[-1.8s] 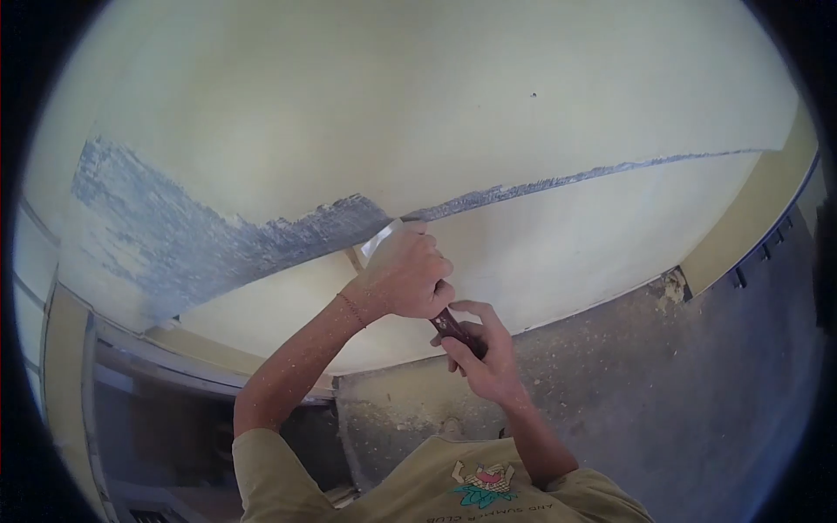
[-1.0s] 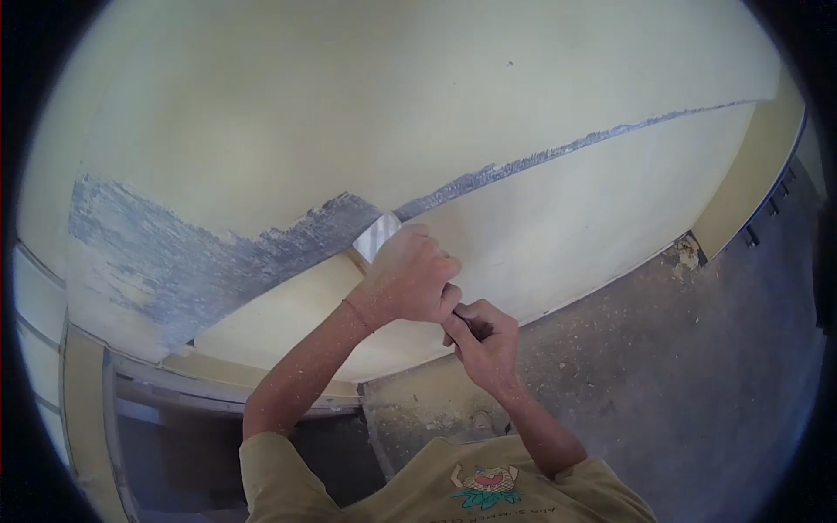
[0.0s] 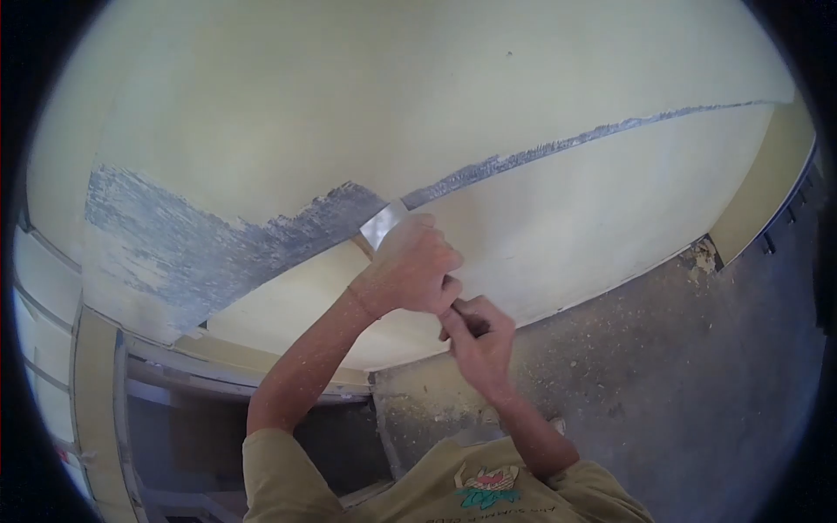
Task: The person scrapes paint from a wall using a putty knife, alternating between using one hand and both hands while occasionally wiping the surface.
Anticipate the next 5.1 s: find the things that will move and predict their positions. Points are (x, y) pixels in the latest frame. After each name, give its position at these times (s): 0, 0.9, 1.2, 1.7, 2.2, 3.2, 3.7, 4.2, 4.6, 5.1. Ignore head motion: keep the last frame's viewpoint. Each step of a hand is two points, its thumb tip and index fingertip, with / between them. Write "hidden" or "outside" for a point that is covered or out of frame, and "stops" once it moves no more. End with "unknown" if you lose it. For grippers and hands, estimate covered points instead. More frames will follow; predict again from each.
putty knife with brown handle: (422, 276) (417, 277) (431, 280) (411, 259) (414, 274) (413, 270) (442, 347) (461, 350) (424, 296) (413, 272)
left hand: (444, 284)/(431, 277) (439, 281)/(424, 275) (455, 283)/(438, 278) (440, 271)/(423, 266) (433, 281)/(417, 275) (431, 275)/(415, 266) (420, 331)/(443, 330) (451, 323)/(471, 331) (406, 265)/(431, 275) (398, 247)/(422, 255)
right hand: (448, 310)/(454, 321) (440, 309)/(445, 317) (456, 310)/(461, 316) (441, 301)/(447, 309) (438, 306)/(446, 321) (427, 304)/(438, 319) (469, 380)/(474, 361) (495, 317)/(502, 301) (411, 247)/(424, 263) (392, 221)/(417, 245)

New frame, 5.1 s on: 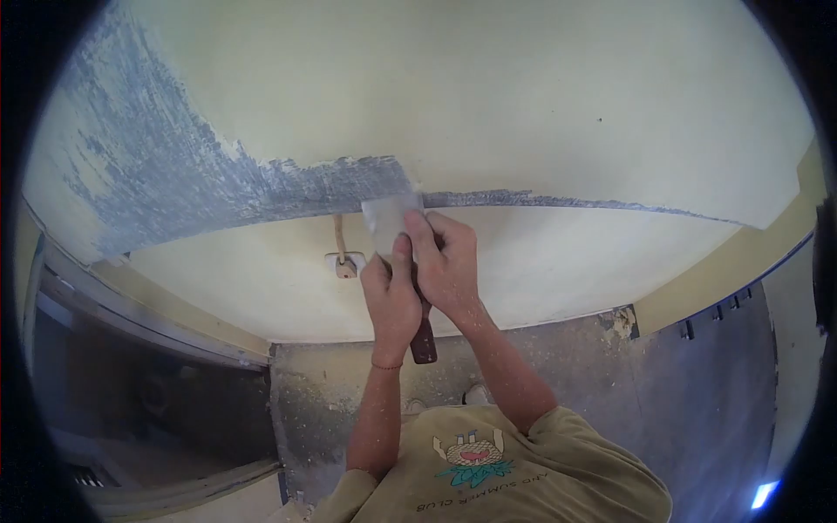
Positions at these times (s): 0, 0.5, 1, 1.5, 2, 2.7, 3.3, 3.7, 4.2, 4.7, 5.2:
putty knife with brown handle: (408, 272) (410, 266) (405, 265) (409, 270) (408, 271) (412, 281) (421, 316) (434, 280) (422, 274) (417, 280) (416, 270)
left hand: (399, 241)/(415, 256) (403, 234)/(416, 251) (399, 229)/(413, 241) (401, 228)/(423, 248) (396, 230)/(416, 249) (400, 232)/(417, 250) (422, 301)/(429, 304) (489, 284)/(468, 279) (455, 273)/(430, 276) (437, 283)/(424, 281) (439, 279)/(429, 272)
right hand: (410, 214)/(422, 246) (413, 201)/(417, 243) (411, 195)/(415, 242) (415, 198)/(422, 249) (412, 196)/(418, 247) (413, 201)/(415, 244) (423, 380)/(426, 346) (442, 334)/(439, 304) (433, 322)/(430, 308) (431, 329)/(428, 317) (434, 320)/(431, 315)

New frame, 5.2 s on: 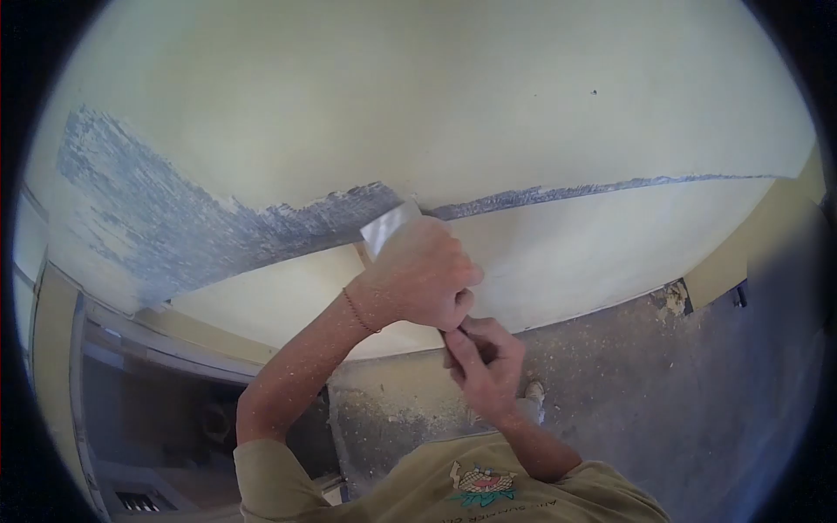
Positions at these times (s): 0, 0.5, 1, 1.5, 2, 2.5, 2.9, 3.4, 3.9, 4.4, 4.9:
putty knife with brown handle: (430, 289) (435, 284) (432, 282) (430, 277) (427, 276) (426, 272) (430, 275) (446, 297) (442, 297) (444, 298) (441, 291)
left hand: (456, 296)/(444, 289) (453, 288)/(440, 285) (452, 283)/(439, 280) (452, 284)/(438, 278) (454, 283)/(440, 276) (444, 273)/(430, 269) (449, 274)/(431, 269) (470, 289)/(453, 287) (459, 291)/(445, 288) stops
right hand: (454, 338)/(452, 332) (458, 334)/(455, 327) (454, 335)/(451, 334) (455, 330)/(450, 324) (452, 327)/(450, 322) (452, 326)/(450, 325) (456, 323)/(454, 322) (473, 342)/(468, 328) (460, 335)/(457, 326) stops

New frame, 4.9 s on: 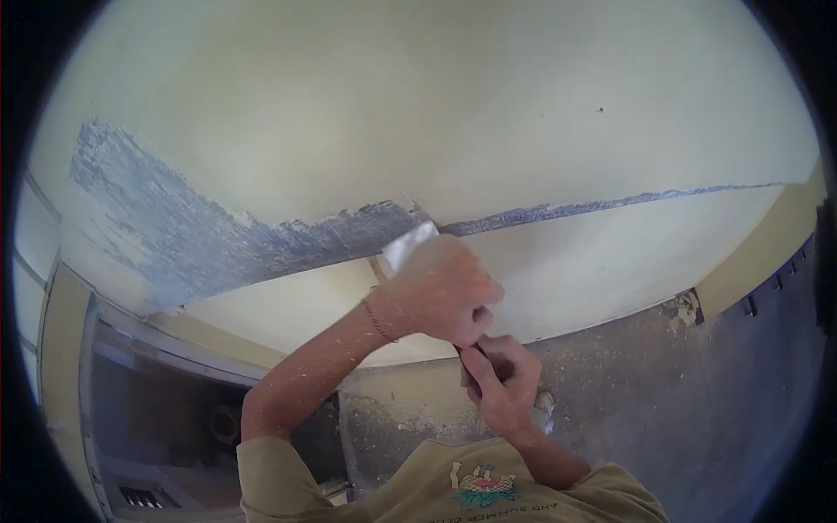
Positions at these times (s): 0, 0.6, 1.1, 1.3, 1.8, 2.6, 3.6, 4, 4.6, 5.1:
putty knife with brown handle: (450, 306) (440, 296) (443, 297) (447, 304) (446, 303) (438, 295) (527, 371) (530, 365) (443, 290) (474, 290)
left hand: (472, 309)/(459, 304) (467, 295)/(451, 291) (463, 293)/(446, 289) (470, 296)/(452, 292) (474, 301)/(457, 298) (469, 290)/(451, 289) (522, 334)/(525, 301) (475, 372)/(476, 371) (414, 260)/(445, 271) (442, 250)/(466, 273)
right hand: (465, 347)/(465, 341) (464, 338)/(466, 338) (467, 338)/(467, 340) (466, 342)/(467, 341) (463, 341)/(466, 342) (462, 340)/(465, 341) (552, 401)/(555, 396) (548, 400)/(548, 389) (478, 330)/(477, 322) (511, 327)/(510, 320)

